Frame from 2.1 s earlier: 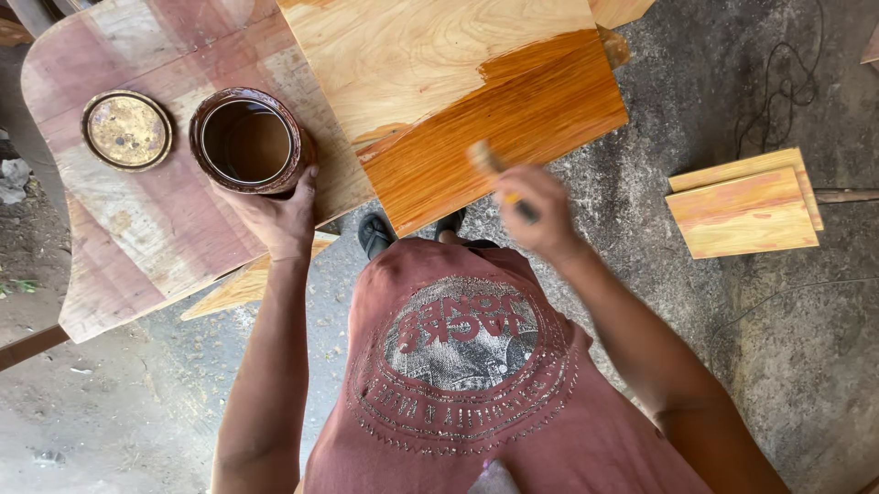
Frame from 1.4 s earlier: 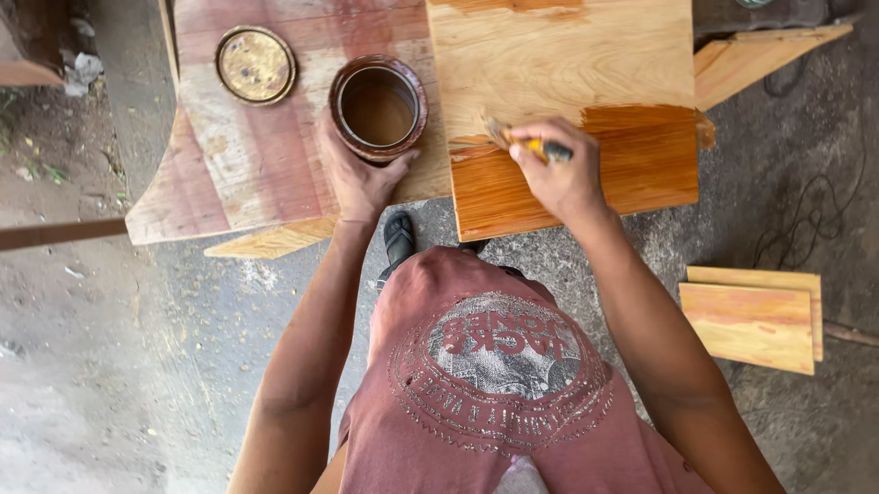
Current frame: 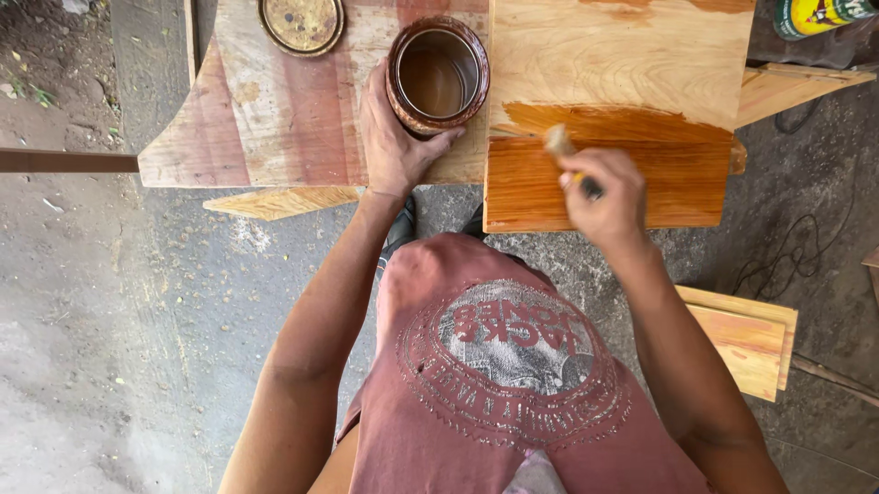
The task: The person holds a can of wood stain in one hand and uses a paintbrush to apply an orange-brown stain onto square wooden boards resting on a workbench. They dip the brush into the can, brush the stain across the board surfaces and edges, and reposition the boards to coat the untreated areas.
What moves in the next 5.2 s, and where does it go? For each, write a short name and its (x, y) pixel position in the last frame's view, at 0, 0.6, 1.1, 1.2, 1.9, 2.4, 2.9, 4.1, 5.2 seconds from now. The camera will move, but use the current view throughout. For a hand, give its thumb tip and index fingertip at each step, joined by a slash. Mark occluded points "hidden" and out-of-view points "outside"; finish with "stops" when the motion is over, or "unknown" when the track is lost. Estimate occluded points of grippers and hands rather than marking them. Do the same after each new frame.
paintbrush with yellow handle: (573, 165) (565, 172) (553, 126) (534, 121) (548, 100) (529, 28) (519, 8) (503, 43) (558, 100)
open can of wood stain: (437, 77) (438, 75) (438, 77) (438, 77) (439, 76) (439, 75) (441, 73) (446, 69) (410, 68)
left hand: (464, 127)/(379, 48) (466, 126)/(380, 48) (463, 127)/(381, 47) (463, 127)/(381, 46) (465, 126)/(380, 47) (467, 122)/(379, 37) (470, 122)/(383, 35) (470, 114)/(384, 36) (469, 108)/(361, 34)
right hand: (577, 181)/(578, 165) (546, 178)/(548, 166) (547, 136)/(551, 125) (534, 136)/(537, 124) (531, 123)/(531, 114) (513, 30)/(512, 25) outside (479, 47)/(486, 33) (552, 84)/(556, 81)

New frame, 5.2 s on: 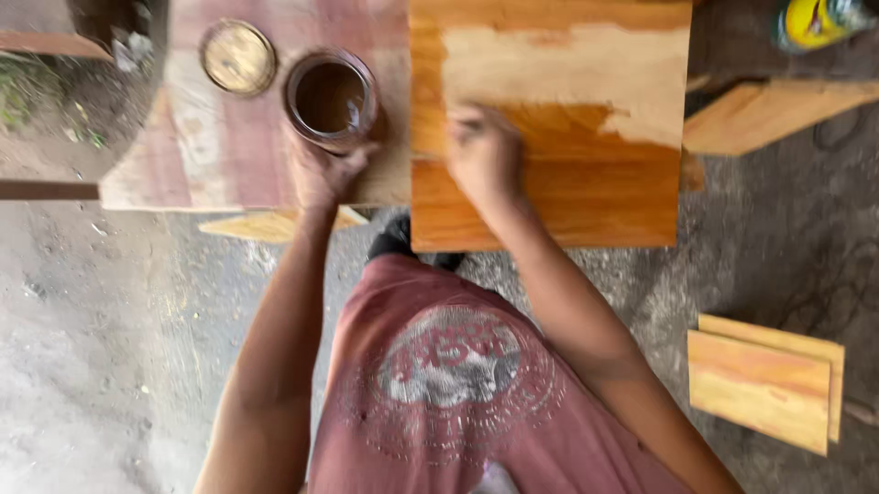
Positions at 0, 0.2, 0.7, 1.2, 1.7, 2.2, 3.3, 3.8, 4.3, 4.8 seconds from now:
paintbrush with yellow handle: (464, 123) (582, 127) (482, 99) (459, 66) (440, 33) (468, 18) (735, 42) (682, 74) (704, 127) (671, 136)
right hand: (457, 109)/(458, 105) (562, 107)/(565, 114) (458, 90)/(472, 89) (436, 48)/(441, 63) (414, 25)/(427, 38) (436, 12)/(454, 18) (726, 10)/(731, 2) (662, 55)/(658, 59) (679, 124)/(681, 118) (662, 124)/(661, 119)

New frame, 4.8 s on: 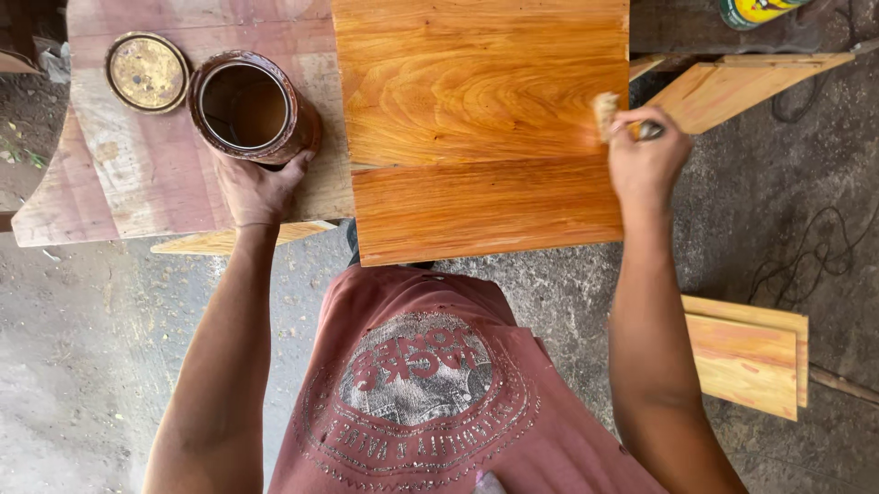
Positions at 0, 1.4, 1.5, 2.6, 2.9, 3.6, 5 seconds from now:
paintbrush with yellow handle: (626, 125) (524, 133) (563, 136) (397, 277) (547, 248) (654, 273) (730, 249)
square wooden board: (485, 121) (485, 121) (485, 121) (485, 121) (485, 121) (487, 130) (631, 88)
left hand: (322, 139)/(215, 86) (318, 119)/(180, 71) (318, 124)/(187, 75) (240, 251)/(246, 264) (297, 262)/(287, 255) (368, 227)/(386, 204) outside
right hand: (616, 113)/(615, 108) (503, 116)/(506, 112) (529, 116)/(529, 110) (409, 289)/(398, 278) (544, 258)/(540, 243) (641, 272)/(652, 263) (728, 244)/(737, 238)

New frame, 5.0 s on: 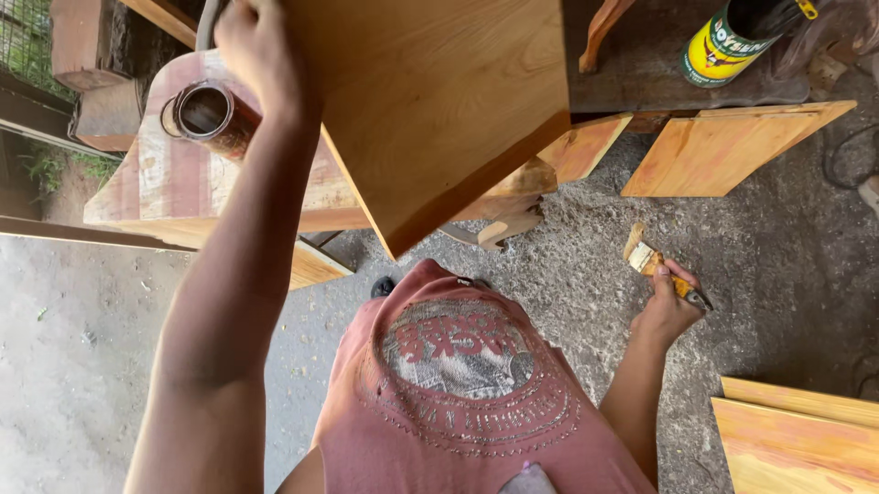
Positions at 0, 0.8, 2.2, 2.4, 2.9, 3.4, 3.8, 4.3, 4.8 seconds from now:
paintbrush with yellow handle: (666, 270) (648, 232) (521, 270) (469, 238) (347, 197) (434, 191) (469, 150) (465, 137) (430, 150)
open can of wood stain: (217, 119) (217, 119) (264, 126) (293, 155) (317, 185) (296, 142) (242, 107) (241, 118) (241, 118)
square wooden board: (433, 89) (456, 143) (438, 117) stops
left hand: outside/(272, 7) (348, 217)/(362, 233) (315, 156)/(225, 114) (345, 198)/(256, 135) (367, 233)/(311, 156) (353, 191)/(273, 115) (316, 125)/(208, 96) (319, 150)/(234, 150) (319, 153)/(240, 155)
right hand: (663, 265)/(672, 259) (650, 227)/(657, 222) (508, 267)/(522, 254) (450, 232)/(468, 221) (334, 200)/(336, 182) (434, 192)/(447, 189) (465, 166)/(464, 160) (460, 146)/(452, 139) (430, 143)/(424, 143)

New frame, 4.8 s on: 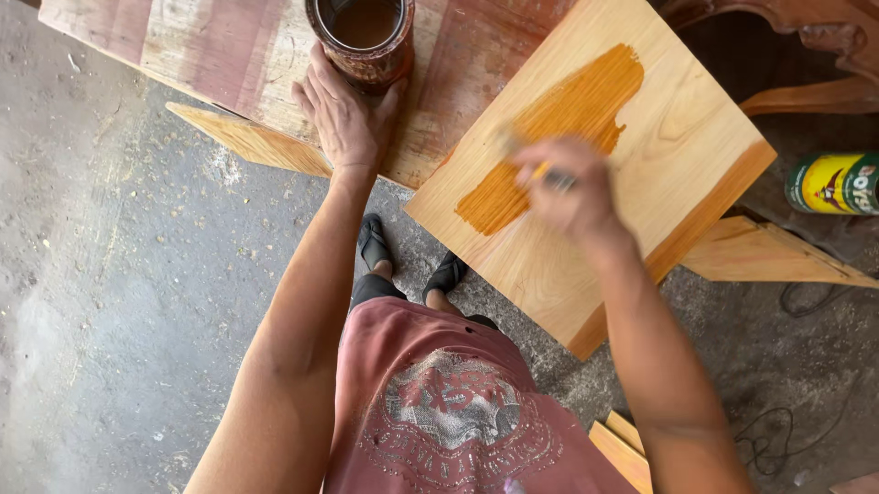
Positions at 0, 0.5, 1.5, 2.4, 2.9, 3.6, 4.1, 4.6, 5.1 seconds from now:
paintbrush with yellow handle: (536, 166) (503, 175) outside (484, 212) (461, 241) (466, 253) (518, 269) (550, 321) (573, 339)
left hand: (402, 80)/(311, 35) (408, 83)/(316, 38) (412, 86)/(315, 39) (411, 81)/(315, 37) (409, 73)/(325, 37) (402, 72)/(306, 24) (399, 78)/(311, 19) (382, 181)/(367, 110) (384, 194)/(369, 113)
right hand: (540, 158)/(535, 157) (511, 155)/(510, 153) outside (503, 191)/(491, 196) (452, 237)/(445, 233) (471, 266)/(459, 257) (523, 271)/(531, 269) (545, 302)/(549, 306) (552, 308)/(555, 312)

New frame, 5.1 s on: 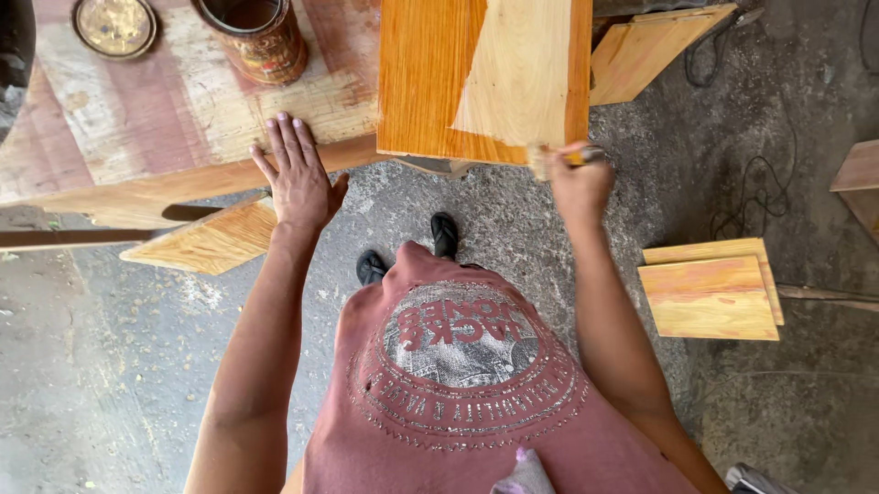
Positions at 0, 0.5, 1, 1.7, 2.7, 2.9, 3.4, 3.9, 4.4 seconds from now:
paintbrush with yellow handle: (564, 159) (596, 196) (628, 214) (671, 196) (445, 140) (460, 67) (422, 47) (514, 119) (543, 114)
square wooden board: (485, 62) (485, 62) (485, 62) (466, 50) (475, 60) (475, 60) (475, 60) (474, 65) (487, 57)
left hand: (351, 177)/(294, 118) (335, 171)/(288, 128) (428, 206)/(412, 203) (484, 155)/(486, 162) (464, 184)/(465, 195) (430, 202)/(420, 201) (327, 173)/(309, 168) (374, 164)/(351, 148) (333, 90)/(289, 71)
right hand: (534, 152)/(538, 153) (585, 189)/(589, 184) (623, 208)/(631, 200) (665, 195)/(669, 188) (451, 140)/(450, 131) (438, 71)/(436, 68) (411, 59)/(415, 55) (505, 121)/(510, 111) (528, 114)/(536, 104)

